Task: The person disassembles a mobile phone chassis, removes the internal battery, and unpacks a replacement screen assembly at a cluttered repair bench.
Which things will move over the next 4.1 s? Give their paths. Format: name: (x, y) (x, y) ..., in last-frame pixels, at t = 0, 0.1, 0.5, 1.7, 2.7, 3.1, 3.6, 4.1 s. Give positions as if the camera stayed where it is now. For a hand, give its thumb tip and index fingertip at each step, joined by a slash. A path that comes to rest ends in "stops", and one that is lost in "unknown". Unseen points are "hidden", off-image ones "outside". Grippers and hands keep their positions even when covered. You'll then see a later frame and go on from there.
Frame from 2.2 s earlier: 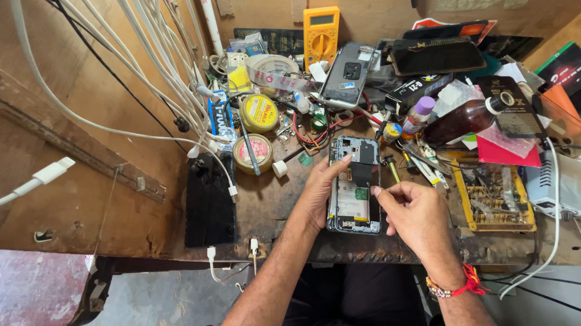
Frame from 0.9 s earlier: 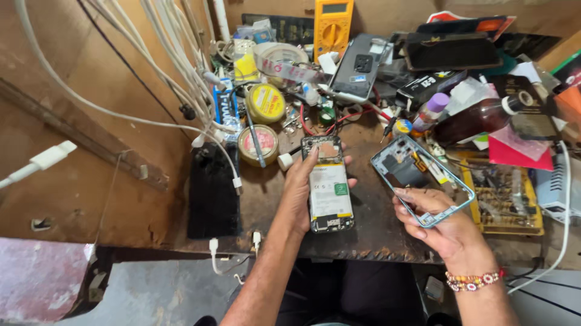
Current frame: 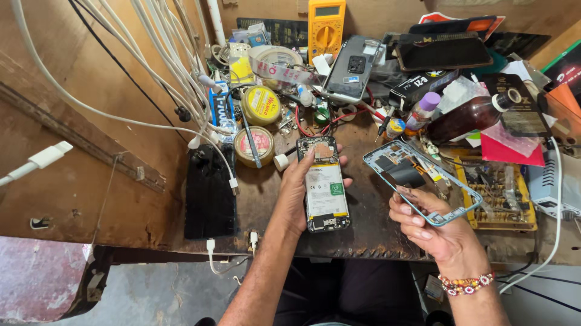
opened phone body with white battery: (323, 184) (323, 184) (326, 184) (327, 193) (334, 196) (335, 191) (336, 188) (343, 186)
light blue phone mid-frame: (421, 182) (420, 182) (428, 181) (378, 75) (354, 83) (351, 78) (325, 67) (325, 67)
left hand: (310, 148)/(330, 144) (309, 149)/(330, 145) (313, 148)/(334, 144) (301, 152)/(335, 153) (306, 159)/(343, 154) (305, 156)/(334, 143) (302, 153)/(341, 146) (341, 175)/(351, 154)
right hand: (406, 189)/(405, 206) (406, 188)/(408, 207) (409, 188)/(411, 206) (392, 98)/(394, 108) (370, 76)/(377, 92) (379, 74)/(386, 88) (375, 160)/(374, 163) (379, 187)/(376, 188)

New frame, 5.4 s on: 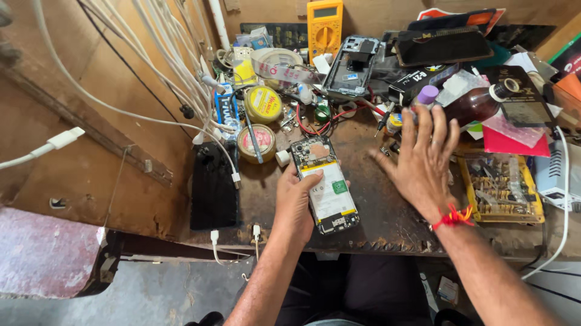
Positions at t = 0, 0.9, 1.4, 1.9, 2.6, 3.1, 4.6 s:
opened phone body with white battery: (325, 185) (337, 190) (347, 184) (353, 190) (355, 189) (355, 189) (358, 183)
left hand: (321, 174)/(321, 155) (326, 171)/(329, 166) (332, 174)/(333, 161) (319, 177)/(317, 151) (324, 174)/(320, 153) (323, 173)/(319, 153) (314, 159)/(325, 147)
right hand: (369, 153)/(410, 111) (361, 201)/(385, 165) (348, 220)/(375, 174) (353, 223)/(385, 179) (357, 225)/(389, 180) (356, 225)/(391, 181) (355, 218)/(407, 174)

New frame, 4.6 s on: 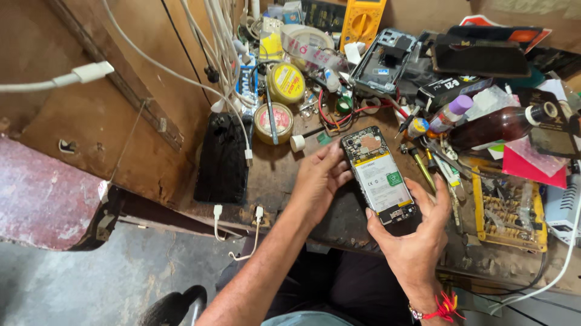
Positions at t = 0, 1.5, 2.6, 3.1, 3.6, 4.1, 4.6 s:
left hand: (337, 145)/(348, 135) (333, 145)/(388, 149) (359, 150)/(391, 150) (358, 151)/(383, 153) (355, 156)/(387, 152) (356, 148)/(395, 146) (360, 152)/(398, 154)
right hand: (370, 212)/(438, 175) (398, 161)/(389, 159) (396, 176)/(400, 157) (383, 174)/(382, 158) (379, 178)/(379, 162) (411, 158)/(403, 156) (410, 160)/(401, 158)

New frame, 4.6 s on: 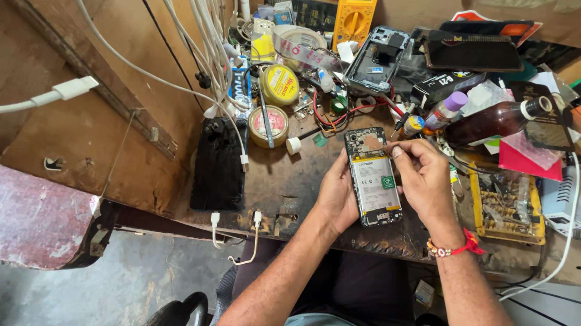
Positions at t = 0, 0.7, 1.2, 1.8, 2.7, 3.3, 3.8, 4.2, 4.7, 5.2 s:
opened phone body with white battery: (373, 177) (373, 178) (372, 177) (368, 178) (373, 182) (370, 166) (370, 162) (386, 161) (519, 193) hidden
left hand: (346, 146)/(384, 146) (344, 148)/(382, 147) (344, 147)/(381, 146) (346, 149)/(375, 148) (346, 150)/(387, 146) (329, 145)/(374, 141) (315, 164)/(310, 140) (349, 169)/(335, 144) (532, 239)/(528, 200) unknown
right hand: (395, 151)/(387, 149) (396, 148)/(387, 149) (397, 152)/(394, 146) (377, 173)/(369, 157) (410, 170)/(406, 162) (360, 188)/(396, 162) (364, 188)/(407, 148) (373, 194)/(408, 152) outside unknown

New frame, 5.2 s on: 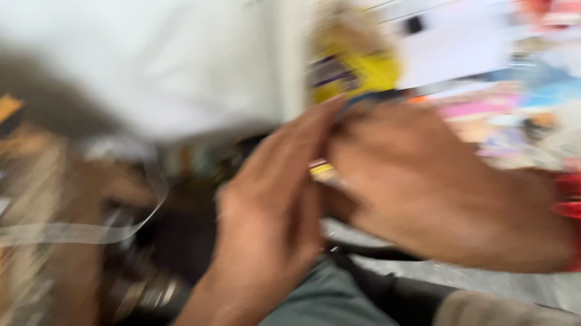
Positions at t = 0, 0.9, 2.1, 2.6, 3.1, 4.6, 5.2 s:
left hand: (309, 176)/(335, 101) (415, 166)/(444, 126) (519, 120)/outside outside (515, 81)/(552, 38) (466, 98)/(478, 75) (455, 106)/(461, 94)
right hand: (336, 199)/(338, 161) (411, 182)/(419, 170) (549, 95)/(552, 101) (551, 107)/(554, 112) (559, 98)/(563, 102) (546, 90)/(547, 93) outside

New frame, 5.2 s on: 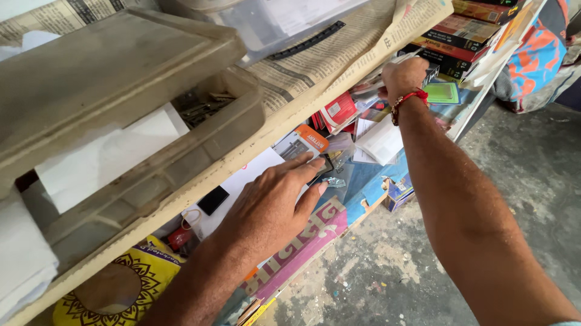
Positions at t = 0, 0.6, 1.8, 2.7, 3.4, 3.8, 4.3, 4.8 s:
white combo LCD packet: (405, 62) (407, 87) (378, 169) outside hidden hidden hidden hidden
left hand: (322, 186)/(319, 163) (315, 198)/(314, 181) (359, 183)/(344, 157) unknown
right hand: (389, 68)/(408, 68) (412, 86)/(413, 89) (419, 187)/(413, 178) outside unknown

